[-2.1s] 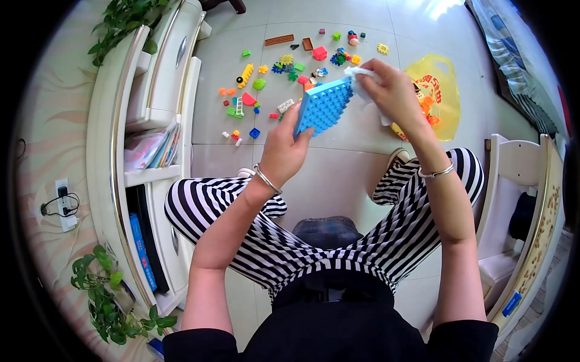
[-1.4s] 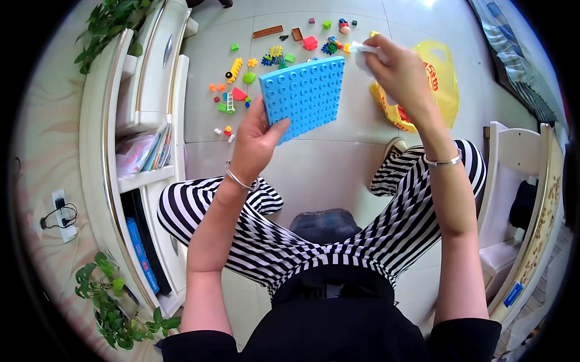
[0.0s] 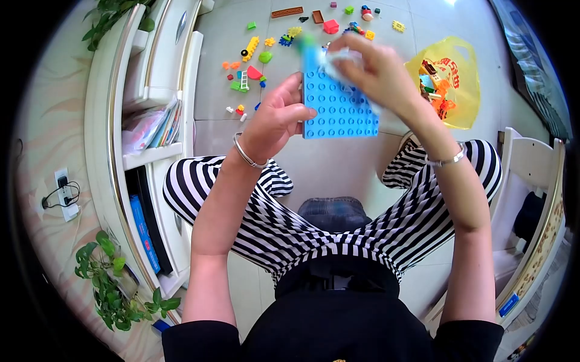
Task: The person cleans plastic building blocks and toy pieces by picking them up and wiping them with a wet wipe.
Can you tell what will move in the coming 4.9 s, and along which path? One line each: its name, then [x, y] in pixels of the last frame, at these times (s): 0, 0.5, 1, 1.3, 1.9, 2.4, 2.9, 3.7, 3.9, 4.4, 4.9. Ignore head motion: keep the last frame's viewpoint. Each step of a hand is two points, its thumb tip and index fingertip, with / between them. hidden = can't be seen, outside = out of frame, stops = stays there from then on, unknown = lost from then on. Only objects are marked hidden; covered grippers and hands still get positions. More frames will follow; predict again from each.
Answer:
blue building baseplate: [337, 104] [325, 94] [325, 99] [321, 88] [313, 92] [304, 87] [295, 79] [322, 91] [317, 84] [328, 93] [320, 73]
white wet wipe: [340, 65] [332, 75] [344, 64] [327, 125] [343, 89] [341, 110] [338, 149] [394, 57] [358, 117] [420, 84] [373, 69]
left hand: [313, 111]/[319, 73] [306, 94]/[309, 70] [312, 96]/[311, 80] [306, 86]/[304, 78] [301, 85]/[299, 78] [286, 78]/[285, 69] [276, 73]/[275, 68] [295, 82]/[308, 83] [291, 75]/[307, 74] [293, 83]/[308, 77] [297, 83]/[306, 74]
right hand: [341, 63]/[337, 50] [344, 77]/[338, 66] [347, 63]/[345, 53] [337, 127]/[331, 114] [350, 91]/[348, 78] [346, 114]/[340, 99] [342, 147]/[333, 134] [388, 50]/[384, 50] [356, 115]/[353, 105] [422, 58]/[409, 58] [372, 68]/[379, 60]

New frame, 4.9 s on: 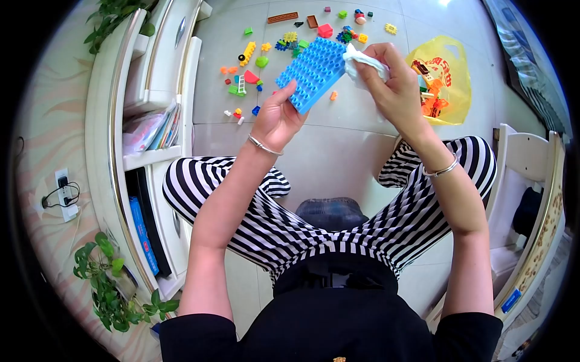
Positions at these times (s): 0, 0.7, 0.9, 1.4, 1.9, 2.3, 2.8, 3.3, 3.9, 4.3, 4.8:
blue building baseplate: [313, 72] [303, 61] [305, 62] [303, 65] [314, 84] [312, 93] [319, 87] [323, 89] [328, 70] [312, 90] [315, 91]
white wet wipe: [361, 65] [357, 42] [345, 51] [311, 132] [351, 65] [333, 73] [362, 70] [380, 91] [383, 71] [366, 76] [323, 120]
left hand: [291, 82]/[300, 74] [279, 77]/[286, 69] [281, 76]/[289, 68] [284, 75]/[290, 65] [307, 92]/[303, 80] [312, 99]/[305, 89] [312, 98]/[303, 90] [315, 117]/[315, 116] [301, 91]/[284, 58] [306, 110]/[314, 77] [310, 123]/[319, 84]
right hand: [360, 64]/[366, 57] [356, 41]/[363, 36] [343, 53]/[350, 45] [317, 142]/[315, 128] [348, 63]/[349, 59] [335, 74]/[340, 68] [361, 66]/[365, 65] [362, 72]/[357, 80] [369, 81]/[365, 77] [360, 82]/[362, 69] [332, 125]/[330, 115]

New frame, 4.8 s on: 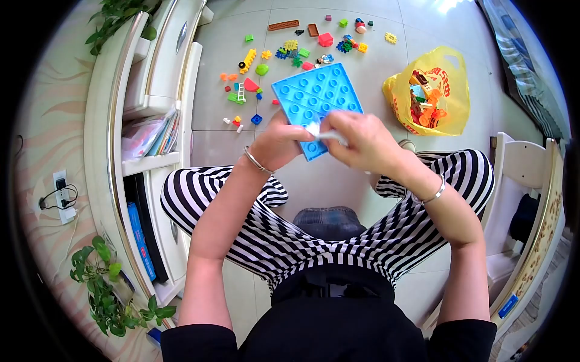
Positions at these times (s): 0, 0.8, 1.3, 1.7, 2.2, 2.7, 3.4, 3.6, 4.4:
blue building baseplate: [317, 104] [318, 115] [327, 110] [299, 96] [307, 104] [316, 117] [313, 125] [319, 132] [317, 121]
white wet wipe: [324, 135] [346, 99] [378, 72] [364, 147] [373, 136] [321, 119] [314, 163] [332, 183] [332, 105]
left hand: [311, 137]/[321, 98] [324, 126]/[322, 109] [316, 123]/[320, 108] [279, 94]/[289, 82] [288, 95]/[305, 87] [293, 91]/[325, 91] [309, 102]/[323, 113] [318, 120]/[319, 120] [320, 126]/[312, 113]
right hand: [333, 139]/[331, 129] [352, 97]/[352, 90] [379, 71]/[380, 59] [371, 148]/[365, 141] [369, 135]/[368, 130] [324, 119]/[325, 109] [325, 167]/[321, 156] [341, 181]/[330, 176] [335, 104]/[335, 92]

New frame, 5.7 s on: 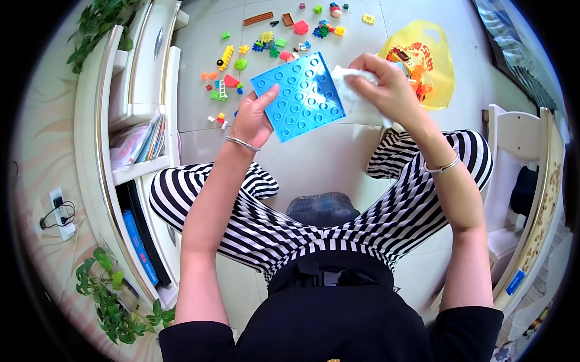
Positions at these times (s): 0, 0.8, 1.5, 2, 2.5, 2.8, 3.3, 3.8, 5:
blue building baseplate: [299, 97] [370, 75] [409, 66] [402, 65] stops
white wet wipe: [352, 83] [401, 88] [425, 77] [370, 70] [296, 103] [295, 103] [299, 104] [303, 101] [328, 62]
brown toy fence piece: hidden hidden [283, 91] [283, 91] [283, 91] [283, 91] [286, 93] [292, 90] [291, 82]
left hand: [278, 88]/[282, 80] [354, 62]/[355, 59] [410, 54]/[406, 58] [352, 61]/[361, 60] [287, 101]/[289, 100] [282, 103]/[280, 101] [285, 98]/[285, 96] [299, 93]/[293, 90] [281, 85]/[281, 78]
right hand: [350, 78]/[352, 75] [397, 78]/[397, 78] [427, 70]/[428, 73] [370, 59]/[369, 63] [292, 93]/[293, 99] [292, 95]/[294, 101] [296, 96]/[298, 103] [305, 91]/[305, 97] [324, 63]/[327, 55]

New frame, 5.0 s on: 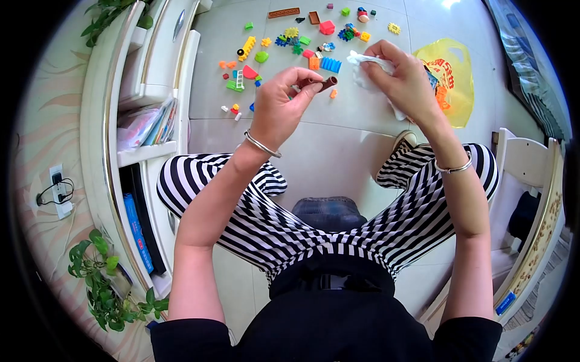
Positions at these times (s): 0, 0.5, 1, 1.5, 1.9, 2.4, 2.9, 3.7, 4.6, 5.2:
white wet wipe: [367, 71] [343, 79] [347, 81] [328, 82] [336, 90] [361, 79] [368, 63] [329, 102] [336, 89] [355, 102]
brown toy fence piece: [327, 84] [330, 89] [327, 86] [315, 68] [313, 72] [327, 85] [329, 89] [315, 82] [315, 88] [327, 91]
left hand: [316, 86]/[317, 79] [324, 92]/[321, 85] [316, 82]/[319, 81] [309, 78]/[314, 75] [303, 75]/[312, 72] [315, 86]/[323, 79] [317, 87]/[325, 83] [306, 83]/[311, 78] [310, 84]/[323, 84] [314, 87]/[327, 84]
right hand: [363, 70]/[366, 63] [352, 86]/[352, 73] [348, 80]/[348, 65] [336, 90]/[342, 78] [340, 98]/[339, 83] [361, 73]/[361, 61] [371, 67]/[373, 56] [337, 107]/[335, 91] [341, 93]/[343, 78] [355, 97]/[357, 89]

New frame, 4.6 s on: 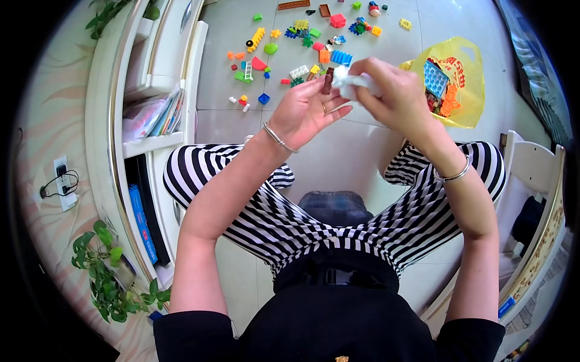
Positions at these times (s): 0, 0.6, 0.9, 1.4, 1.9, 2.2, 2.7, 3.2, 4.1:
white wet wipe: [350, 83] [368, 97] [391, 96] [465, 100] [444, 99] [384, 97] [316, 98] [310, 96] [349, 90]
brown toy fence piece: [328, 81] [339, 85] [360, 92] [447, 96] hidden hidden hidden hidden hidden
dark green toy gear: [296, 82] [296, 82] [296, 82] [296, 82] [296, 82] [296, 82] [296, 82] [297, 82] [321, 86]
left hand: [322, 78]/[336, 78] [326, 80]/[340, 78] [352, 88]/[363, 86] [444, 86]/[448, 91] [444, 96]/[443, 91] [379, 95]/[381, 89] [298, 93]/[295, 96] [305, 87]/[287, 87] [325, 91]/[323, 84]
right hand: [355, 87]/[358, 72] [368, 92]/[370, 85] [389, 77]/[381, 86] [471, 84]/[463, 84] [454, 88]/[441, 93] [391, 79]/[379, 91] [318, 86]/[316, 94] [313, 84]/[310, 92] [344, 79]/[347, 76]

